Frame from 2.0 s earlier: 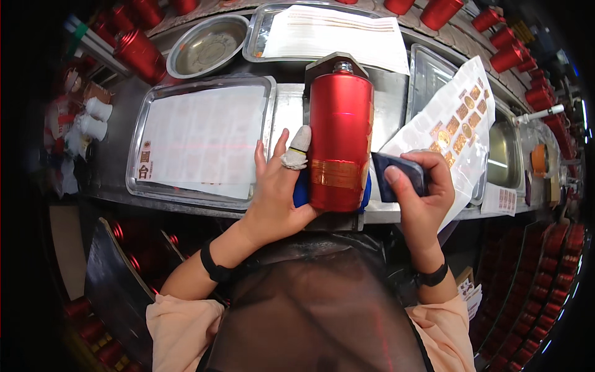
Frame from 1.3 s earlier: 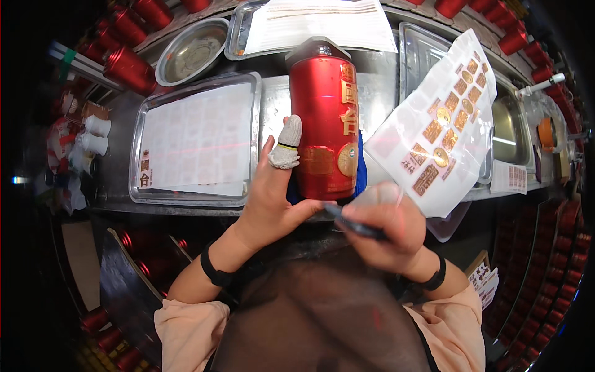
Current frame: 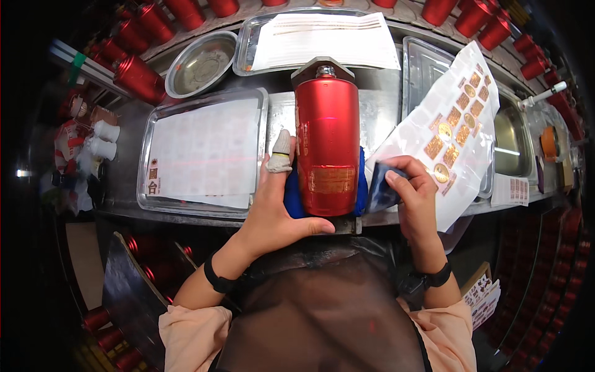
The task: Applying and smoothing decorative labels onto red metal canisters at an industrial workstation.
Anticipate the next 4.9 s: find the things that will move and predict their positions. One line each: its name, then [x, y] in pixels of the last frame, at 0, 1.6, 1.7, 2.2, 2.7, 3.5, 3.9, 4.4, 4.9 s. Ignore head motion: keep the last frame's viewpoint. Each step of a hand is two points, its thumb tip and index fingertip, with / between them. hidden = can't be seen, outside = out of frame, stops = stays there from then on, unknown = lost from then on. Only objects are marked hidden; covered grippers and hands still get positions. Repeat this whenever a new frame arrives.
left hand: [328, 212]/[293, 135] [320, 173]/[291, 125] [320, 173]/[291, 125] [321, 167]/[296, 126] [320, 175]/[294, 129] [318, 165]/[298, 125] [323, 185]/[297, 130] [326, 182]/[296, 127] [324, 179]/[297, 127]
right hand: [390, 166]/[386, 155] [341, 177]/[362, 173] [341, 177]/[362, 173] [340, 175]/[363, 174] [345, 177]/[367, 174] [344, 178]/[370, 171] [347, 179]/[368, 171] [333, 184]/[369, 172] [339, 178]/[368, 170]

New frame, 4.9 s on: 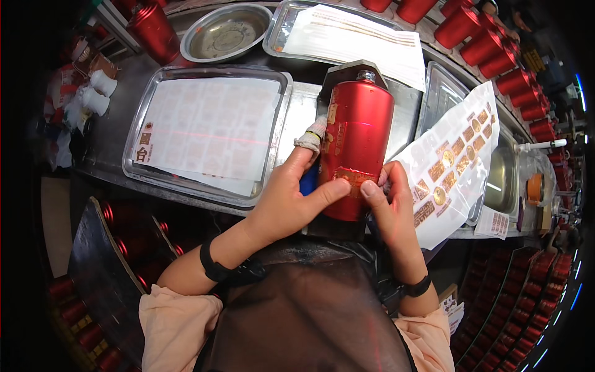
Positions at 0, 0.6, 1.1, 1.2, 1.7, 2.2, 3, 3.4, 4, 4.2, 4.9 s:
right hand: [357, 184]/[381, 182] [356, 186]/[381, 183] [356, 182]/[379, 182] [360, 181]/[379, 183] [368, 177]/[376, 184] [361, 179]/[374, 183] [362, 178]/[375, 183] [361, 175]/[374, 181] [360, 180]/[374, 182] [361, 176]/[374, 183] [371, 172]/[370, 184]

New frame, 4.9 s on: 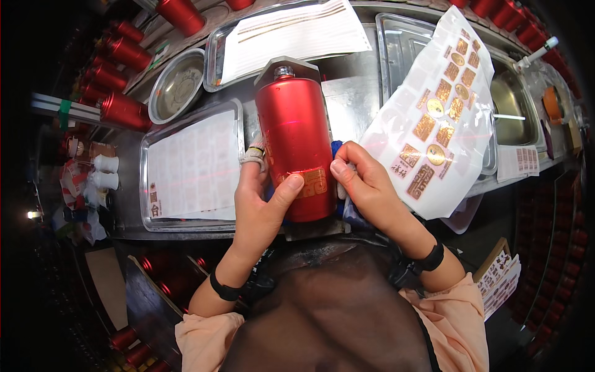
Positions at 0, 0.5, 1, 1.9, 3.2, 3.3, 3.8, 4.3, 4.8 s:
dark blue scraper card: [352, 213] [351, 213] [356, 212] [348, 191] [348, 184] [352, 157] [330, 178] [348, 179] [352, 178]
left hand: [299, 175]/[275, 139] [293, 171]/[270, 136] [291, 175]/[269, 134] [307, 221]/[266, 142] [298, 178]/[270, 129] [289, 190]/[266, 139] unknown
right hand: [331, 162]/[340, 173] [320, 169]/[342, 171] [328, 172]/[346, 172] [345, 179]/[354, 164] [337, 172]/[342, 157] [340, 145]/[344, 134] [322, 171]/[323, 158] [336, 171]/[345, 154] [340, 168]/[348, 152]

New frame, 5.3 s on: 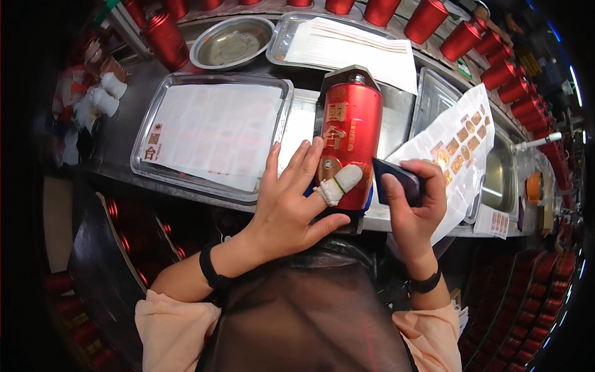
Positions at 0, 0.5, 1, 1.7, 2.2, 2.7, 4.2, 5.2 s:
red metal bottle with gold labels: [350, 144] [345, 136] [340, 139] [337, 142] [347, 140] stops
dark blue scraper card: [397, 180] [352, 174] [359, 171] [379, 192] [378, 196] [371, 213] [390, 195] [428, 100]
left hand: [344, 220]/[346, 175] [320, 212]/[319, 133] [324, 200]/[311, 125] [325, 200]/[307, 128] [331, 202]/[347, 160] [327, 203]/[337, 153] [329, 201]/[339, 153] [316, 164]/[297, 100]
right hand: [391, 173]/[406, 162] [345, 171]/[357, 158] [354, 159]/[366, 153] [377, 182]/[383, 175] [372, 190]/[382, 181] [362, 210]/[367, 198] [370, 196]/[383, 176] [422, 67]/[422, 76]

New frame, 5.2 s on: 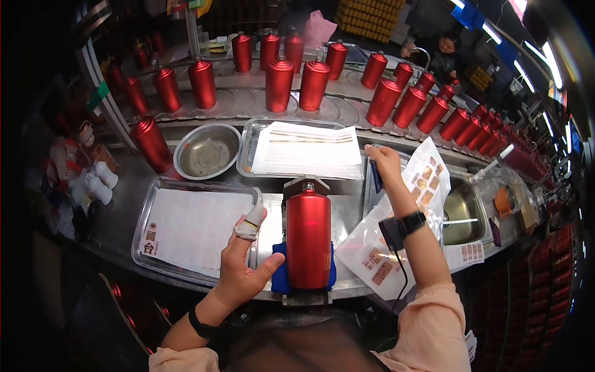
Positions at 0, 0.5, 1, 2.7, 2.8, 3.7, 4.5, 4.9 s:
dark blue scraper card: [376, 176] [363, 159] [336, 156] hidden hidden hidden hidden hidden
thin gold decal strip: hidden [314, 140] [301, 142] [315, 282] stops
left hand: [283, 260]/[263, 216] [259, 243]/[241, 204] [264, 141]/[267, 130] [294, 282]/[288, 253] [294, 282]/[288, 253] [306, 282]/[281, 240] [302, 282]/[280, 242] [296, 296]/[301, 282]
right hand: [366, 149]/[368, 155] [351, 142]/[359, 142] [323, 132]/[328, 131] [334, 283]/[336, 285] [334, 282]/[336, 285] [342, 278]/[343, 282] [340, 278]/[341, 282] [336, 278]/[339, 282]

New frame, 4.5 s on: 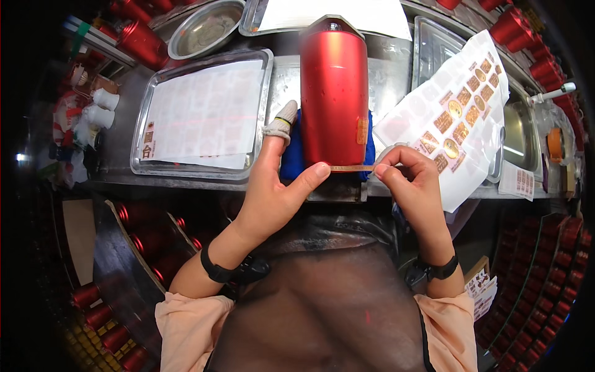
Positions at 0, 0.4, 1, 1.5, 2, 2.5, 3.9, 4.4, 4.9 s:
thin gold decal strip: [351, 168] [351, 170] [354, 170] [343, 172] [348, 171] [352, 170] [342, 172] [338, 175] [356, 172]
left hand: [324, 167]/[294, 109] [314, 190]/[322, 167] [324, 187]/[321, 181] [315, 173]/[317, 168] [338, 175]/[341, 179] [320, 171]/[318, 173] [317, 171]/[322, 164] [307, 173]/[303, 164] [333, 178]/[333, 175]
right hand: [379, 168]/[381, 174] [375, 168]/[378, 174] [370, 167]/[372, 171] [366, 175]/[369, 178] [367, 172]/[368, 174] [369, 171]/[372, 174] [364, 172]/[369, 174] [368, 179]/[374, 182] [364, 173]/[369, 176]

